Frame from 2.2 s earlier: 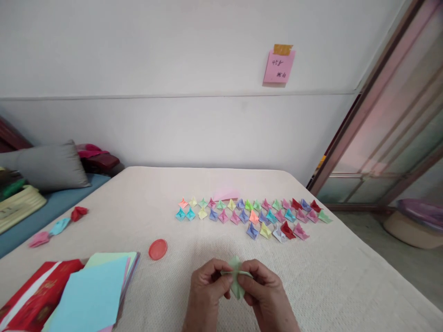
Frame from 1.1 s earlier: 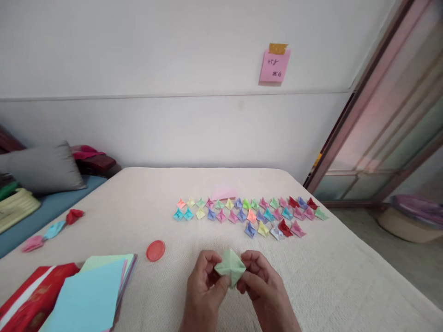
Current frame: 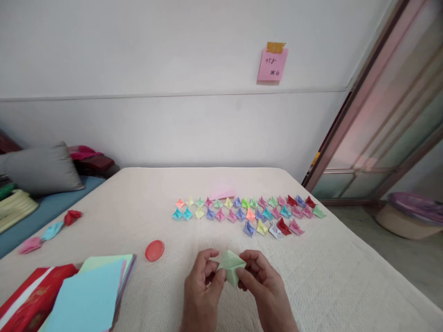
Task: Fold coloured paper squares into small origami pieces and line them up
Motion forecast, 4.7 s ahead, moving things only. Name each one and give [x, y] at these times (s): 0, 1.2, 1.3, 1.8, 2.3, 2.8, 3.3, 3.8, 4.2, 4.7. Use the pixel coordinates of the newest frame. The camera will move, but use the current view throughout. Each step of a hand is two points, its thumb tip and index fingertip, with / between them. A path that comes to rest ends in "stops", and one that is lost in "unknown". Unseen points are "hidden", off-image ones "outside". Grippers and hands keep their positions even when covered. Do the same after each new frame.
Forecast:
light green origami paper: [230, 266] [226, 270] [224, 267] [226, 269] [226, 270] [228, 272] [234, 269] [228, 259] [229, 276] [232, 273]
left hand: [226, 266]/[219, 255] [230, 266]/[230, 277] [228, 264]/[229, 274] [231, 265]/[233, 278] [231, 267]/[230, 281] [235, 270]/[234, 280] [227, 262]/[227, 280] [226, 264]/[222, 254] [221, 271]/[222, 253] [222, 263]/[227, 261]
right hand: [238, 265]/[240, 260] [234, 265]/[241, 275] [231, 268]/[238, 277] [234, 267]/[240, 280] [233, 264]/[239, 269] [233, 266]/[237, 278] [239, 264]/[245, 280] [231, 266]/[237, 284] [240, 269]/[238, 259] [238, 275]/[240, 281]

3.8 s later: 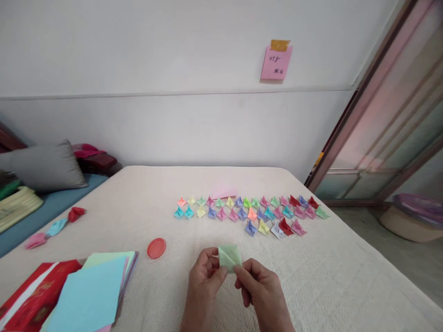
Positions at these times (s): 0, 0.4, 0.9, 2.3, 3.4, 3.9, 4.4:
light green origami paper: [230, 258] [230, 275] [234, 272] [237, 277] [237, 276] [236, 276] [237, 281]
left hand: [228, 263]/[224, 253] [223, 269]/[223, 252] [224, 261]/[229, 260] [229, 278]/[231, 283] [234, 271]/[240, 276] [238, 275]/[238, 281] [239, 281]/[237, 287]
right hand: [233, 265]/[238, 283] [242, 268]/[239, 258] [239, 274]/[241, 280] [247, 277]/[245, 285] [241, 271]/[240, 282] [240, 273]/[240, 280] [241, 278]/[243, 286]

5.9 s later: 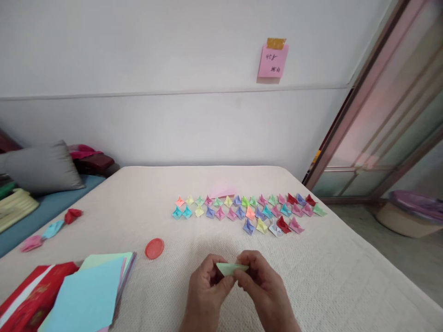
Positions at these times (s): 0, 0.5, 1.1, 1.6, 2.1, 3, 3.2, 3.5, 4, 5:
light green origami paper: [232, 268] [229, 271] [236, 284] [234, 283] [232, 277] [230, 278] [229, 284] [229, 284] [230, 268] [232, 271]
left hand: [237, 273]/[230, 271] [231, 278]/[228, 254] [231, 268]/[235, 277] [232, 275]/[234, 284] [232, 273]/[224, 277] [230, 270]/[225, 281] [229, 269]/[225, 281] [231, 268]/[225, 280] [233, 272]/[225, 259] [227, 271]/[226, 273]
right hand: [236, 269]/[237, 269] [239, 275]/[240, 278] [235, 280]/[241, 290] [238, 280]/[239, 286] [234, 275]/[239, 278] [230, 276]/[235, 282] [230, 273]/[236, 288] [230, 272]/[237, 286] [233, 272]/[237, 269] [238, 280]/[238, 284]

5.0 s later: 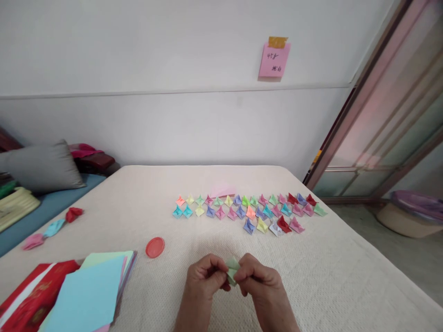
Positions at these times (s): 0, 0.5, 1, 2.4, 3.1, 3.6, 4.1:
left hand: [227, 270]/[227, 272] [227, 269]/[224, 259] [228, 270]/[225, 258] [227, 264]/[229, 255] [228, 271]/[227, 266] [228, 274]/[227, 274] [232, 274]/[228, 264]
right hand: [238, 279]/[238, 283] [238, 281]/[229, 284] [230, 270]/[235, 285] [236, 272]/[235, 279] [232, 269]/[234, 270] [238, 277]/[232, 283] [234, 271]/[232, 280]

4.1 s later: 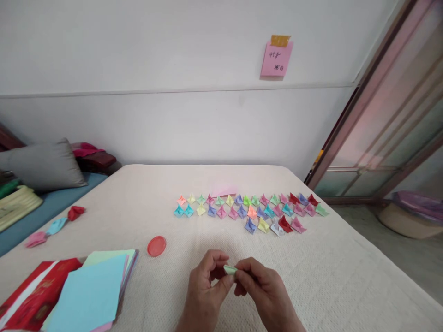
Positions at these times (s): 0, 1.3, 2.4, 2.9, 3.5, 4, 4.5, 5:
left hand: [235, 273]/[230, 264] [232, 268]/[232, 279] [232, 266]/[229, 281] [232, 265]/[234, 279] [233, 266]/[232, 276] [231, 269]/[234, 260] [227, 268]/[231, 260] [232, 263]/[236, 266]
right hand: [236, 270]/[234, 279] [234, 273]/[236, 283] [235, 267]/[231, 274] [238, 269]/[232, 271] [236, 272]/[236, 270] [237, 276]/[242, 274] stops

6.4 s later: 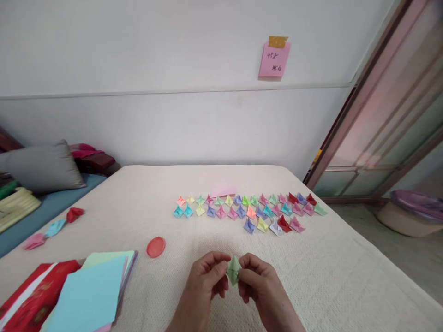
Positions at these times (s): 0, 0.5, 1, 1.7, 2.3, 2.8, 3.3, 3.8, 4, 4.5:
left hand: [227, 260]/[232, 261] [226, 262]/[224, 252] [225, 266]/[226, 253] [226, 269]/[233, 274] [222, 262]/[221, 261] [220, 266]/[222, 256] [219, 265]/[221, 256] [217, 264]/[220, 254] stops
right hand: [236, 271]/[239, 274] [234, 273]/[234, 263] [236, 274]/[226, 272] [242, 268]/[235, 273] [246, 259]/[245, 266] [242, 260]/[242, 265] [243, 277]/[235, 266] [234, 272]/[235, 267] [235, 270]/[235, 264] [241, 274]/[236, 261]

